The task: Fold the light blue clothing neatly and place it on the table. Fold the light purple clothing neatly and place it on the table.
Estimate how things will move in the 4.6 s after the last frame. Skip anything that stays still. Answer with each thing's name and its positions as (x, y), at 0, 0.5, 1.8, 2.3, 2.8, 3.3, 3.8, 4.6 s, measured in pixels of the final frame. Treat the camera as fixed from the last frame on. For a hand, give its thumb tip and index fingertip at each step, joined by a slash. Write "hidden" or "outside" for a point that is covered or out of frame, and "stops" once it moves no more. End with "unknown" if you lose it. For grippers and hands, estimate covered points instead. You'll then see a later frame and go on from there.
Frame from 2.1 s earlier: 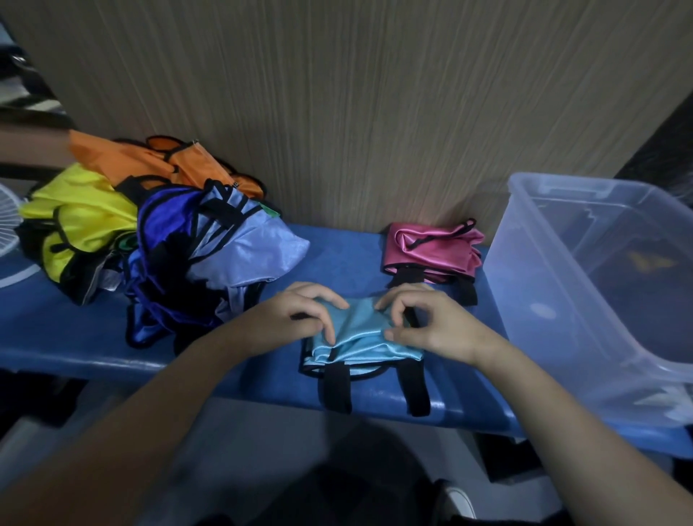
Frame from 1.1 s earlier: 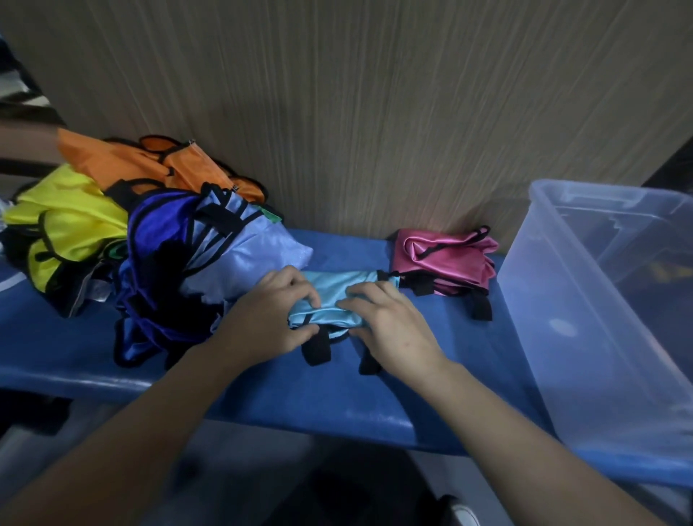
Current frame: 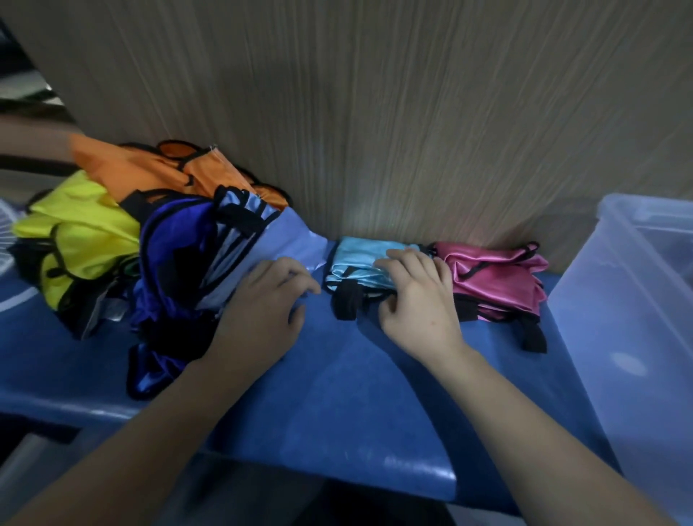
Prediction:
light blue satin vest: (371, 266) (385, 276) stops
light purple satin vest: (265, 241) (266, 277) outside outside outside (418, 505) (418, 496) (392, 485)
left hand: (293, 303)/(310, 289) (234, 297)/(241, 270) (372, 485)/(383, 468) outside/(472, 448) (411, 417)/(410, 392) (413, 366)/(409, 341) (448, 378)/(443, 379) (318, 336)/(319, 324)
right hand: (394, 301)/(381, 264) (345, 326)/(334, 291) (568, 508)/(557, 486) (611, 430)/(626, 421) (530, 452)/(543, 410) outside/(426, 499) (407, 445)/(415, 423) (447, 455)/(461, 456)

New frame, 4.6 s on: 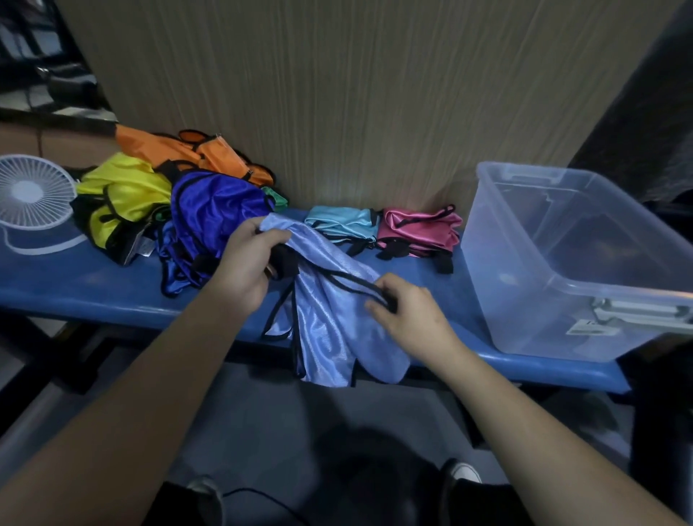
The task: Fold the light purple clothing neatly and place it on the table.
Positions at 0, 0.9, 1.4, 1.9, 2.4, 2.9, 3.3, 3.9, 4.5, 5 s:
light purple satin vest: (330, 304) (321, 301) (329, 301) (340, 282) (351, 281) (350, 284) (356, 284) (376, 336) (401, 448) (364, 446)
left hand: (289, 233)/(289, 226) (287, 233)/(282, 217) (292, 261)/(284, 235) (379, 285)/(367, 276) (339, 268)/(343, 259) (354, 261)/(361, 256) (355, 257)/(364, 262) (382, 290)/(358, 294) (338, 200)/(265, 222) (272, 207)/(264, 224)
right hand: (368, 303)/(375, 301) (339, 329)/(378, 333) (367, 296)/(379, 300) (396, 262)/(407, 240) (384, 256)/(385, 232) (367, 276)/(387, 255) (391, 263)/(382, 256) (410, 287)/(421, 289) (548, 208)/(539, 212) (490, 213)/(500, 215)

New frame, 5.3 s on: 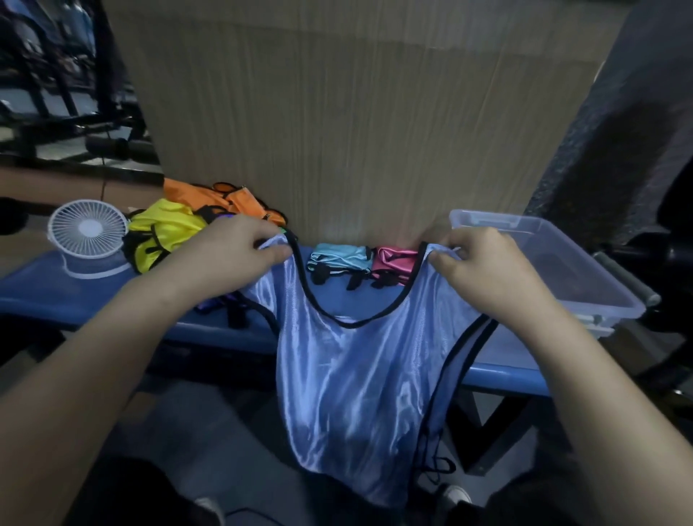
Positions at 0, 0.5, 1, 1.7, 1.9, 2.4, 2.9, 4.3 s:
light purple satin vest: (357, 382) (355, 377) (339, 402) (368, 421) (366, 415) (337, 408) (350, 402) (324, 379)
left hand: (289, 246)/(260, 264) (289, 247)/(277, 255) (362, 286)/(336, 299) (382, 346)/(388, 327) (358, 336)/(377, 323) (338, 316)/(341, 315) (315, 309)/(335, 304) (340, 247)/(352, 257)
right hand: (435, 249)/(452, 267) (424, 266)/(440, 285) (376, 299)/(362, 304) (366, 303)/(355, 300) (365, 302)/(354, 305) (366, 307)/(371, 309) (353, 300)/(370, 302) (355, 377)/(360, 352)

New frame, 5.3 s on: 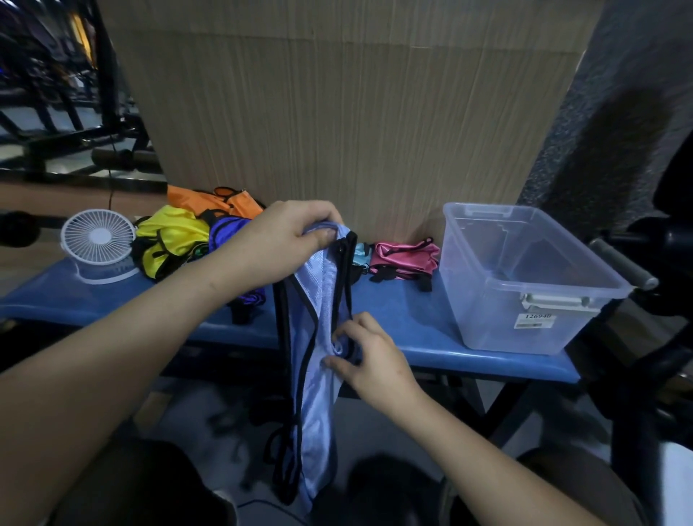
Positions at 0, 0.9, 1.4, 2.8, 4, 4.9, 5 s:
light purple satin vest: (316, 363) (346, 357) (347, 325) (343, 219) (332, 303) (337, 319) (339, 317)
left hand: (330, 231)/(341, 241) (296, 200)/(296, 200) (286, 132)/(288, 142) (330, 70)/(329, 79) (328, 213)/(329, 213) (313, 388)/(324, 371) (319, 382)/(330, 361)
right hand: (321, 360)/(336, 344) (379, 315)/(386, 296) (397, 279)/(410, 278) (384, 169)/(388, 167) (385, 268)/(380, 260) (382, 333)/(373, 324) (384, 323)/(375, 317)

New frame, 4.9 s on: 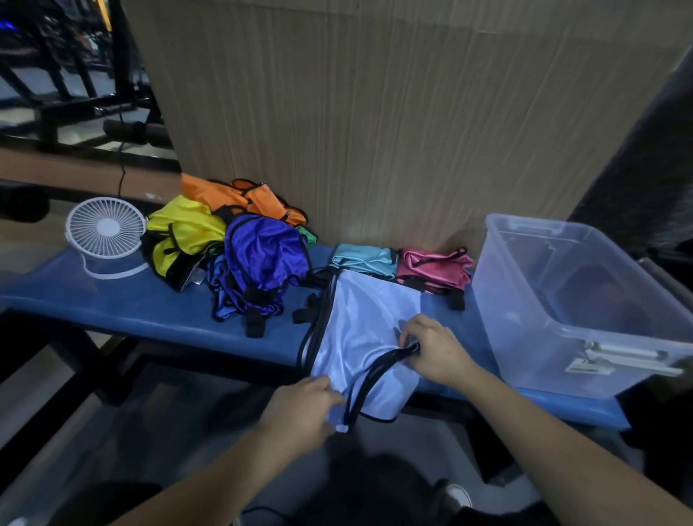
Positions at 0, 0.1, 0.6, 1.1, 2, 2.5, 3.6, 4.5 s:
light purple satin vest: (363, 342) (363, 338) (366, 342) (364, 343) (369, 335) (374, 315) (378, 328) (376, 339)
left hand: (335, 422)/(346, 401) (342, 416)/(353, 390) (348, 265)/(355, 261) (341, 292)/(342, 276) (344, 273)/(338, 270) (344, 244)/(337, 243) (340, 312)/(344, 306) (344, 383)/(346, 369)
right hand: (411, 360)/(402, 351) (414, 350)/(405, 342) (414, 298)/(417, 286) (405, 306)/(411, 296) (413, 281)/(417, 283) (414, 261)/(414, 261) (431, 318)/(424, 313) (429, 382)/(422, 372)

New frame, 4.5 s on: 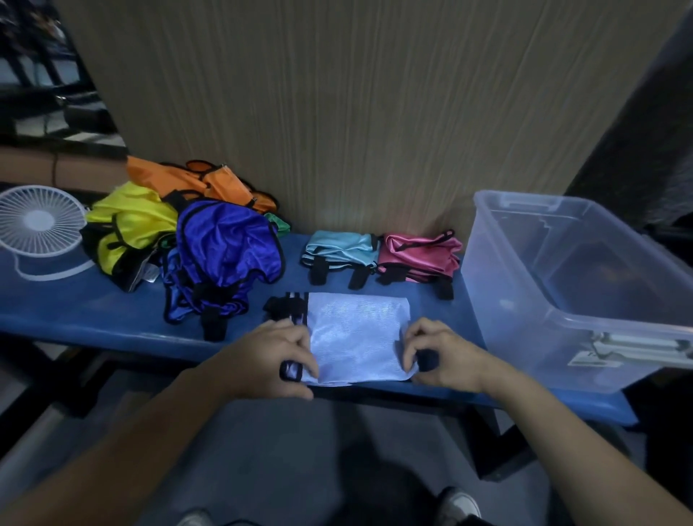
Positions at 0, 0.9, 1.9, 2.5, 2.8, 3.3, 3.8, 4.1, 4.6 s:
light purple satin vest: (353, 337) (353, 340) (347, 340) (354, 324) (352, 334) (353, 350) (350, 325) (351, 339) (351, 310)
left hand: (314, 390)/(318, 373) (326, 331)/(318, 287) (310, 321)/(307, 301) (317, 295)/(315, 278) (305, 305)/(309, 298) (304, 340)/(309, 333) (309, 289)/(301, 283) (305, 320)/(309, 298) (310, 283)/(315, 268)
right hand: (414, 383)/(405, 372) (389, 347)/(393, 296) (392, 319)/(399, 310) (408, 310)/(402, 302) (406, 323)/(406, 316) (406, 333)/(408, 326) (392, 293)/(409, 298) (395, 304)/(394, 289) (399, 301)/(401, 296)

